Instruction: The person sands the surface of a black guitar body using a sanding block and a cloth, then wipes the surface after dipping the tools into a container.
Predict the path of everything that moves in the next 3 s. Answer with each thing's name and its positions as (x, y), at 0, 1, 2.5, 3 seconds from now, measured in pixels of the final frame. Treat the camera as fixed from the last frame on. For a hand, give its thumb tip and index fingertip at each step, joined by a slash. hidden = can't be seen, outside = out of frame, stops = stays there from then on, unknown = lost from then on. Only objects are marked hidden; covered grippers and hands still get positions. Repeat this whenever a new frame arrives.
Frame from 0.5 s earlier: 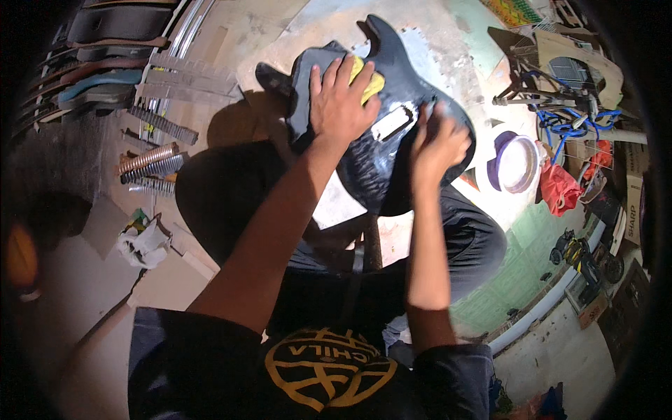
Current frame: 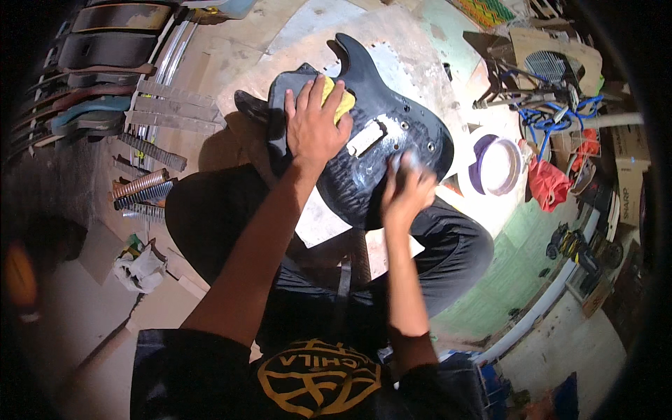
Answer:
small grey sanding block: (406, 163) (408, 162) (391, 135) (413, 116)
right hand: (396, 165)/(408, 155) (394, 166)/(409, 153) (380, 148)/(385, 128) (407, 125)/(416, 112)

